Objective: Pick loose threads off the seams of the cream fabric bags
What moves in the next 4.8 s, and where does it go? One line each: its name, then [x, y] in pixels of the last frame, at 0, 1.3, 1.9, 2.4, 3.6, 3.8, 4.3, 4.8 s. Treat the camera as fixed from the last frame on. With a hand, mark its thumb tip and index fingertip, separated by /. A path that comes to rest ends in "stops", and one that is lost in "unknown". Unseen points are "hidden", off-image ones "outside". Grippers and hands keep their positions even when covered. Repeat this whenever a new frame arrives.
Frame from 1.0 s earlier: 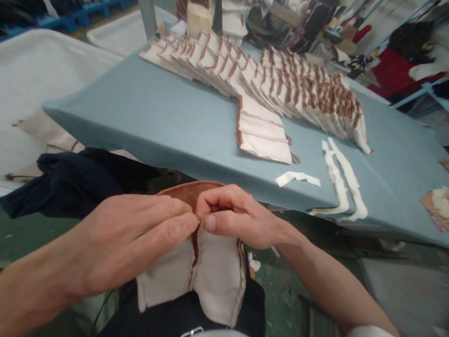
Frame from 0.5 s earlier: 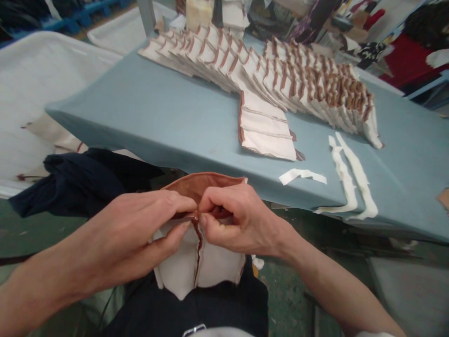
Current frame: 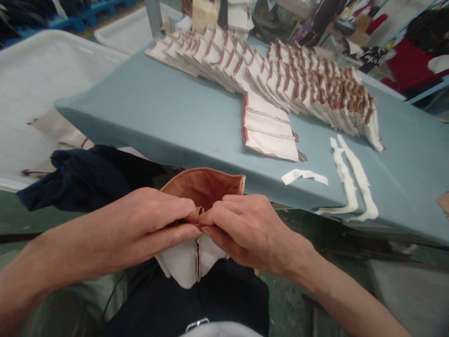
cream fabric bag with brown lining: [198, 240] [190, 236] [215, 244] [227, 243] [211, 241] [207, 248] [202, 248] [205, 248]
right hand: [204, 224]/[207, 232] [222, 230]/[227, 230] [222, 217]/[235, 223] [225, 201]/[237, 207] [207, 216]/[218, 216] [199, 222]/[215, 218] [195, 233]/[207, 228] [202, 223]/[204, 230]

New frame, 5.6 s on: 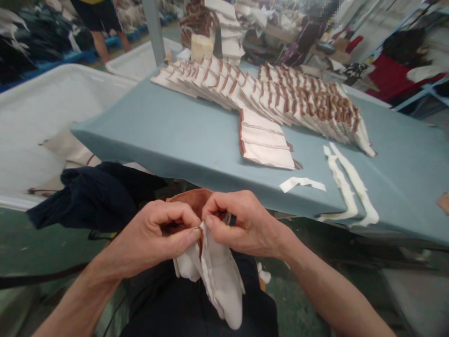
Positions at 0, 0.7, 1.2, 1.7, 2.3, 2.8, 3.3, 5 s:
cream fabric bag with brown lining: [209, 255] [217, 262] [207, 259] [203, 259] [200, 256] [204, 244] [218, 252] [214, 269]
left hand: [200, 229]/[194, 243] [196, 220]/[189, 237] [193, 229]/[183, 240] [182, 223]/[175, 234] [186, 221]/[187, 230] [186, 213]/[182, 234] [190, 228]/[199, 236] unknown
right hand: [211, 221]/[212, 231] [212, 228]/[220, 227] [200, 236]/[212, 236] [199, 228]/[209, 228] [201, 222]/[214, 221] [207, 221]/[220, 223] [209, 234]/[216, 234] [218, 248]/[232, 236]

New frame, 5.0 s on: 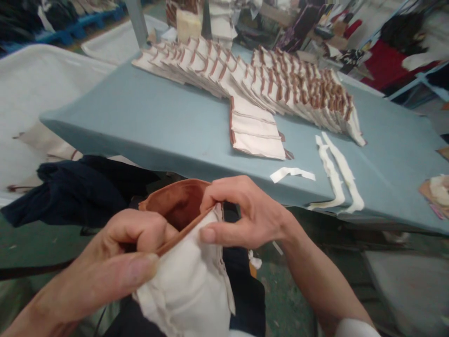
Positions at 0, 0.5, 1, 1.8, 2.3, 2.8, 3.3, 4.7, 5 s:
cream fabric bag with brown lining: [187, 264] [193, 244] [225, 238] [207, 244] [197, 249] [194, 255] [193, 258] [198, 261] [199, 261]
right hand: [190, 243]/[210, 229] [217, 217]/[228, 212] [207, 221]/[223, 212] [197, 236]/[220, 217] [192, 232]/[213, 225] [186, 241]/[210, 231] [187, 231]/[207, 228] [200, 228]/[208, 227] [198, 229]/[211, 225]

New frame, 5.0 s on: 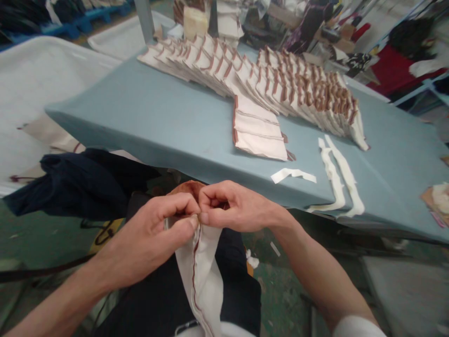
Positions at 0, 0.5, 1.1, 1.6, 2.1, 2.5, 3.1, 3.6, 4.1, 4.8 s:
cream fabric bag with brown lining: [198, 255] [200, 258] [199, 257] [195, 259] [182, 233] [179, 235] [177, 238] [181, 229] [186, 225] [187, 225]
left hand: [197, 220]/[190, 238] [196, 229]/[195, 240] [199, 224]/[194, 238] [194, 224]/[178, 242] [172, 209]/[169, 230] [166, 206]/[165, 229] [169, 210]/[164, 233] [168, 204]/[172, 206] [180, 222]/[181, 233] [182, 221]/[177, 232]
right hand: [198, 224]/[211, 221] [208, 226]/[214, 226] [206, 223]/[212, 222] [198, 221]/[205, 221] [184, 208]/[189, 207] [181, 230]/[188, 234] [180, 231]/[188, 240] [190, 223]/[190, 231] [191, 221]/[191, 231] [191, 220]/[195, 225]

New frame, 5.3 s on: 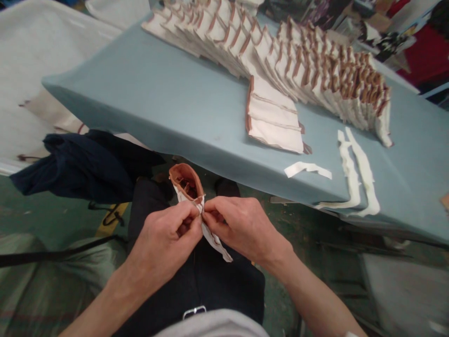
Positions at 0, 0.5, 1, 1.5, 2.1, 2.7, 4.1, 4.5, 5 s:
cream fabric bag with brown lining: [199, 208] [201, 220] [200, 209] [202, 207] [201, 209] [207, 216] [208, 210] [204, 217] [191, 188]
left hand: [196, 216]/[198, 230] [200, 212]/[193, 226] [197, 215]/[188, 231] [202, 218]/[198, 239] [197, 216]/[189, 233] [208, 217]/[198, 234] [209, 218]/[197, 238] [206, 215]/[208, 206] unknown
right hand: [207, 212]/[204, 217] [205, 210]/[207, 215] [207, 217]/[208, 223] [214, 218]/[213, 226] [211, 215]/[212, 225] [212, 218]/[218, 226] [214, 221]/[218, 228] [221, 219]/[223, 228] [210, 210]/[214, 210]

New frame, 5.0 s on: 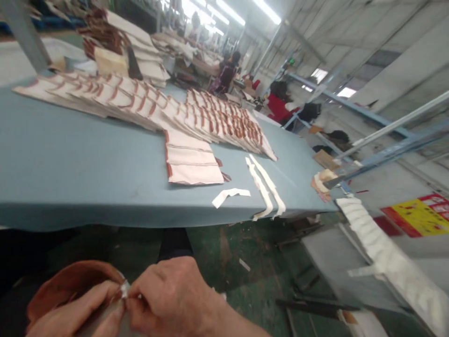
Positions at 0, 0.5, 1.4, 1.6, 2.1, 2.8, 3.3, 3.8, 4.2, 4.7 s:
cream fabric bag with brown lining: [88, 286] [124, 280] outside outside outside outside outside outside outside outside
right hand: [122, 303]/[131, 298] [146, 296]/[150, 295] outside outside [71, 336]/outside [100, 325]/[99, 329] outside [96, 331]/outside [109, 314]/[114, 331] [97, 318]/[103, 328]

